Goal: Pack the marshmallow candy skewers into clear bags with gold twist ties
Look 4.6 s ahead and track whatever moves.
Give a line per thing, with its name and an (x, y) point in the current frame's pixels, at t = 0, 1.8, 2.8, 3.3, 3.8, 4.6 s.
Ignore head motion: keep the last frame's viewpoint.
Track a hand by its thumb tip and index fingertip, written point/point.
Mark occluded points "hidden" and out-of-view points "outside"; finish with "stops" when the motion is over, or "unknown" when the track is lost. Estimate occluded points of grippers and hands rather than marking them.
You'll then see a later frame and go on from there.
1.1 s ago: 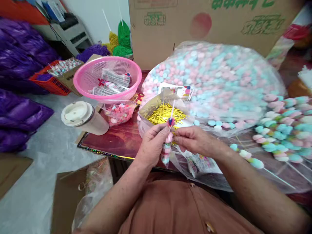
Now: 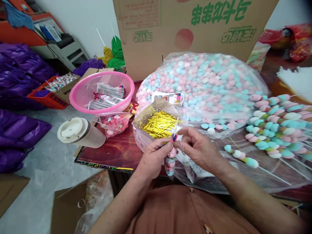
bagged pastel marshmallow skewer: (171, 157) (285, 161) hidden hidden hidden hidden
clear printed candy bag: hidden hidden hidden (244, 163) (241, 167) (214, 141)
left hand: (174, 143)/(175, 147) (235, 176)/(226, 165) (221, 150)/(218, 152) (215, 158)/(210, 160) (213, 165)/(207, 168) (200, 138)/(199, 142)
right hand: (175, 143)/(175, 144) (288, 167)/(275, 163) (248, 157)/(246, 146) (227, 158)/(228, 160) (228, 163)/(237, 179) (263, 164)/(256, 165)

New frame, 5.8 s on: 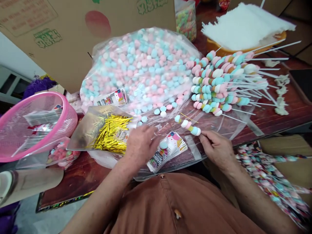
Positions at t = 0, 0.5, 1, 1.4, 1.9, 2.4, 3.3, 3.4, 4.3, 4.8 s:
pastel marshmallow skewer: (188, 125) (181, 145) (179, 146) (174, 147) (171, 150) (190, 124) (187, 125) (187, 125) (195, 139) (191, 149)
clear printed candy bag: (130, 135) (128, 143) (128, 143) (128, 143) (128, 143) (129, 141) (163, 153) (167, 153) (154, 148) (160, 154)
blue marshmallow: (164, 144) (163, 141) (164, 141) (162, 142) (172, 128) (179, 119) (176, 121) (176, 121) (174, 136) hidden
left hand: (159, 137)/(157, 130) (160, 147)/(164, 141) (162, 141)/(165, 134) (159, 146)/(166, 134) (162, 148)/(165, 136) (142, 141)/(141, 142) (164, 157)/(161, 156) (163, 155)/(162, 159) (141, 150)/(150, 147) (149, 148)/(152, 148)
right hand: (201, 136)/(196, 135) (203, 156)/(198, 155) (201, 156)/(195, 156) (190, 158)/(187, 158) (188, 159)/(185, 158) (205, 135)/(204, 130) (169, 146)/(174, 156) (178, 139)/(185, 153) (227, 145)/(212, 139) (232, 146)/(210, 144)

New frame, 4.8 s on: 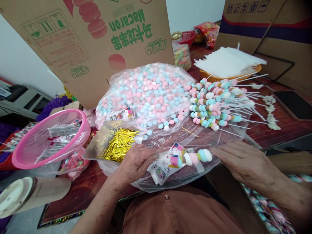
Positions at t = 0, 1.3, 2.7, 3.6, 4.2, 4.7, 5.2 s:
pastel marshmallow skewer: (192, 159) (172, 162) (173, 164) (147, 150) (142, 153) (142, 150) (144, 152)
clear printed candy bag: (165, 161) (163, 164) (161, 168) (135, 143) (132, 150) (136, 147) (138, 149)
left hand: (155, 156)/(158, 158) (166, 168)/(171, 149) (178, 191)/(175, 163) (117, 134)/(122, 133) (115, 129)/(129, 133) (131, 136)/(138, 135) (126, 130)/(130, 132)
right hand: (228, 156)/(209, 154) (197, 161)/(193, 167) (196, 160)/(189, 161) (166, 159)/(169, 168) (166, 163)/(164, 168) (159, 162)/(165, 169) (166, 164)/(168, 169)

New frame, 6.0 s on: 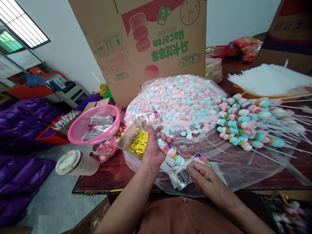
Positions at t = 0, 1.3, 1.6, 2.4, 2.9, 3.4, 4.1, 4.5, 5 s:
pastel marshmallow skewer: (171, 152) (171, 152) (170, 154) (173, 142) (164, 149) (167, 154) (168, 143) (173, 141) (174, 149)
clear printed candy bag: (165, 147) (167, 149) (167, 152) (173, 142) (163, 148) (167, 154) (168, 143) (173, 141) (174, 149)
left hand: (148, 124)/(162, 127) (152, 125)/(159, 133) (154, 127)/(164, 135) (175, 146)/(184, 152) (150, 128)/(159, 134) (154, 131)/(166, 140) (176, 153)/(173, 150) (174, 155)/(177, 153) (178, 166)/(177, 154)
right hand: (188, 168)/(190, 179) (189, 168)/(192, 177) (186, 169)/(189, 180) (182, 160)/(183, 169) (186, 171)/(190, 180) (183, 172)/(186, 183) (185, 164)/(183, 169) (185, 166)/(184, 171) (191, 162)/(189, 168)

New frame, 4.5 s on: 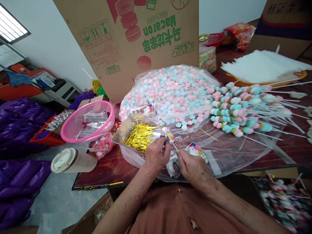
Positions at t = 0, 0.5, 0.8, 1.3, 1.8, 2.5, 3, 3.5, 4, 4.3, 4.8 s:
pastel marshmallow skewer: (167, 133) (168, 140) (168, 150) (158, 169) (155, 168) (150, 172) (130, 174) (133, 167) (134, 157) (133, 159) (144, 163)
clear printed candy bag: (167, 133) (168, 140) (168, 150) (158, 169) (155, 168) (150, 172) (130, 174) (133, 167) (134, 157) (133, 159) (144, 163)
gold twist tie: hidden hidden hidden hidden hidden hidden hidden (141, 141) (140, 139) (134, 143) (144, 145)
left hand: (169, 146)/(171, 144) (171, 155)/(170, 144) (176, 156)/(172, 152) (166, 145)/(169, 157) (168, 154)/(168, 162) (159, 174)/(161, 171) (131, 157)/(132, 158) (134, 150)/(134, 150) (131, 142)/(134, 140) (134, 143)/(134, 142) (145, 147)/(148, 145)
right hand: (179, 156)/(179, 160) (185, 151)/(184, 157) (183, 150)/(183, 154) (165, 153)/(165, 157) (171, 137)/(172, 140) (164, 173)/(171, 180) (148, 144)/(149, 146) (145, 143)/(148, 148) (141, 141)/(147, 146) (139, 143)/(136, 142) (146, 146)/(145, 127)

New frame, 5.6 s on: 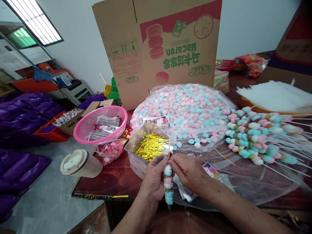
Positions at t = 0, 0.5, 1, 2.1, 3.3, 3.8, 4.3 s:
pastel marshmallow skewer: (168, 184) (175, 165) (180, 181) hidden hidden hidden hidden
clear printed candy bag: (168, 184) (175, 165) (180, 181) hidden hidden hidden hidden
gold twist tie: (169, 158) (171, 155) (174, 153) hidden hidden hidden hidden
clear printed candy bag: hidden hidden hidden (206, 174) (208, 165) (207, 160) (208, 153)
left hand: (169, 157)/(165, 156) (162, 148)/(171, 149) (172, 152)/(171, 141) (210, 174)/(198, 161) (208, 164)/(201, 164) (202, 155)/(196, 146) (202, 155)/(201, 155)
right hand: (170, 161)/(174, 170) (183, 161)/(181, 167) (175, 162)/(178, 168) outside (214, 160)/(220, 169) (219, 157)/(223, 169) (263, 133)/(256, 137)

